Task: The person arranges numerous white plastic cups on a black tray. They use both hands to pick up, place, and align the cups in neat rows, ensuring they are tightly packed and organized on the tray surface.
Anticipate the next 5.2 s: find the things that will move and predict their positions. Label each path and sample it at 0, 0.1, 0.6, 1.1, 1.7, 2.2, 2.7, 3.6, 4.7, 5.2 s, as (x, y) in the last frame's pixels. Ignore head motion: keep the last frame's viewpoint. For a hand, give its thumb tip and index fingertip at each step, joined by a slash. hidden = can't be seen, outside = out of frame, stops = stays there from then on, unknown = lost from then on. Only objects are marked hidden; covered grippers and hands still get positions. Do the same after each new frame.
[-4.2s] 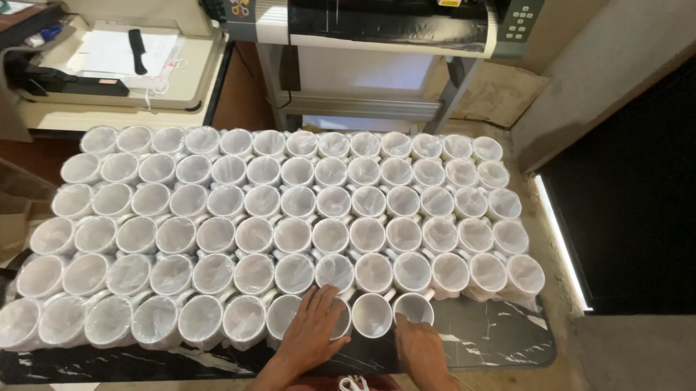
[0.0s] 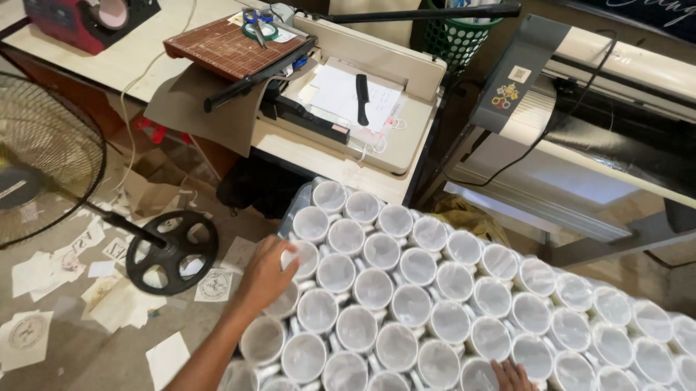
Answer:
white mug in plastic wrap: (301, 258) (307, 279) stops
left hand: (301, 263)/(294, 252) (296, 280)/(287, 270) outside/(253, 376) outside/(249, 369) (266, 330)/(275, 315) (283, 292)/(284, 278) (306, 215)/(311, 200) (311, 196)/(323, 190) (359, 212)/(367, 201) (359, 211)/(368, 201)
right hand: (490, 381)/(504, 360) (482, 383)/(498, 361) (488, 386)/(507, 357) (494, 388)/(511, 364) (292, 338)/(292, 334) (298, 341)/(287, 328) (333, 237)/(335, 224) (348, 228)/(354, 224) (395, 235)/(399, 225) (428, 247)/(430, 243)

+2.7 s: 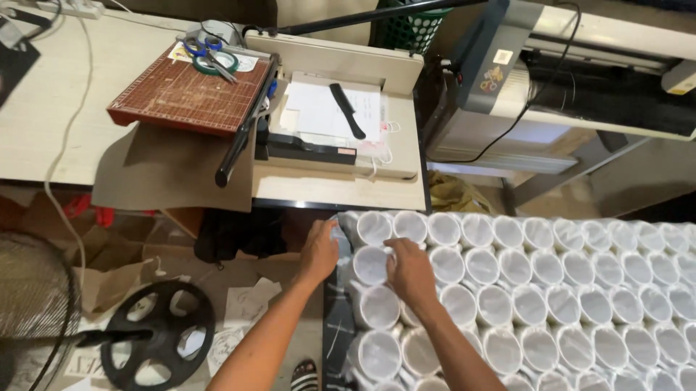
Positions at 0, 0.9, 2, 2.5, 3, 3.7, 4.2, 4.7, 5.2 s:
left hand: (336, 241)/(337, 223) (334, 218)/(344, 209) (395, 220)/(397, 207) (395, 220)/(397, 206) (396, 221)/(393, 213) (410, 220)/(402, 208) (487, 237)/(480, 212) (490, 235)/(481, 212) (484, 240)/(476, 216)
right hand: (389, 257)/(386, 244) (386, 239)/(387, 233) (437, 231)/(435, 220) (463, 231)/(461, 226) (490, 219)/(493, 209) (512, 222)/(504, 210) (542, 224)/(533, 219) (574, 230)/(571, 225) (602, 233)/(596, 226)

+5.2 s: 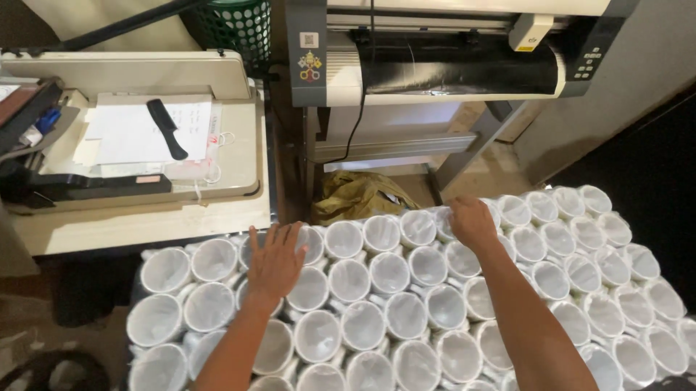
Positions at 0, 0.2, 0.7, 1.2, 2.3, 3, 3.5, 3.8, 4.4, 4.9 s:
left hand: (304, 248)/(296, 223) (296, 249)/(289, 221) (311, 259)/(291, 238) (307, 263)/(288, 241) (503, 246)/(491, 216) stops
right hand: (453, 212)/(449, 204) (446, 214)/(450, 212) (472, 195)/(466, 191) (471, 198)/(465, 195) (531, 193)/(525, 185) (552, 194)/(550, 179) (580, 191)/(577, 179) (581, 193)/(576, 178) (592, 218)/(589, 212) (573, 216)/(574, 212)

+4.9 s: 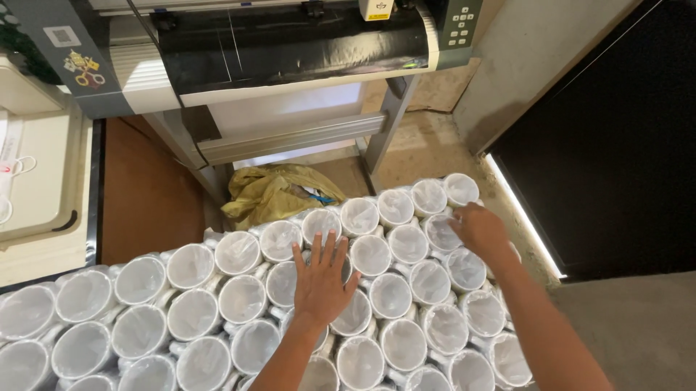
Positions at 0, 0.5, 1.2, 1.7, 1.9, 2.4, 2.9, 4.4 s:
white mug in plastic wrap: (370, 255) (370, 255) (370, 255) (370, 255) (339, 258) (341, 253) (344, 257) (326, 276)
left hand: (357, 272)/(343, 238) (357, 272)/(342, 239) (323, 280)/(314, 257) (280, 317)/(277, 304) (272, 326)/(279, 317) (281, 312)/(286, 312) (270, 317)/(279, 305) (179, 344)/(186, 339)
right hand: (450, 221)/(455, 215) (415, 235)/(422, 228) (369, 248)/(375, 234) (347, 262)/(345, 254) (318, 306)/(322, 298) (321, 291)/(324, 291) (327, 289)/(327, 286) (258, 310)/(267, 318)

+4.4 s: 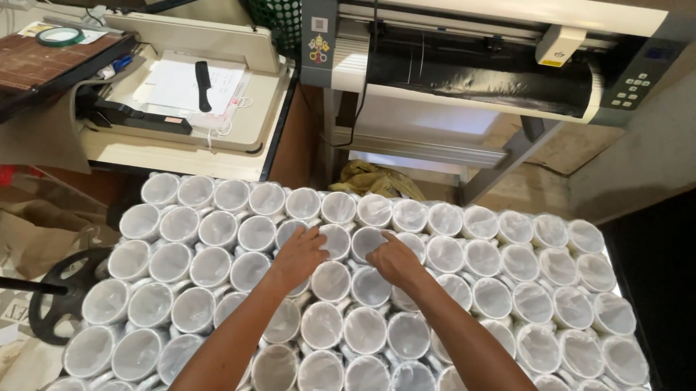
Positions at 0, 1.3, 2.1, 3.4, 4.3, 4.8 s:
white mug in plastic wrap: (179, 224) (179, 224) (179, 224) (179, 224) (189, 228) (193, 226)
left hand: (318, 259)/(322, 258) (283, 249)/(287, 248) (234, 239)/(244, 234) (172, 245)/(170, 237) (153, 235)/(151, 224) (155, 233)/(158, 233)
right hand: (379, 258)/(383, 268) (308, 254)/(310, 258) (269, 247)/(274, 251) (204, 221)/(201, 221) (189, 242)/(194, 248) (182, 260)/(176, 245)

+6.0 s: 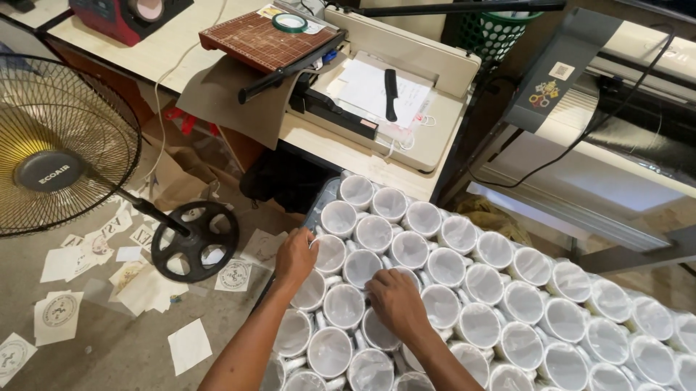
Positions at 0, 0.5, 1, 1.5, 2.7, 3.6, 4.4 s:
left hand: (318, 243)/(310, 240) (317, 242)/(309, 242) (319, 243)/(311, 237) (371, 288)/(370, 285) (414, 303)/(414, 300) (437, 313)/(435, 304) (452, 319)/(454, 321)
right hand: (371, 297)/(369, 289) (365, 291)/(360, 288) (368, 295)/(366, 286) (408, 309)/(409, 302) (459, 322)/(453, 316) (509, 335)/(509, 327) (495, 342)/(497, 344)

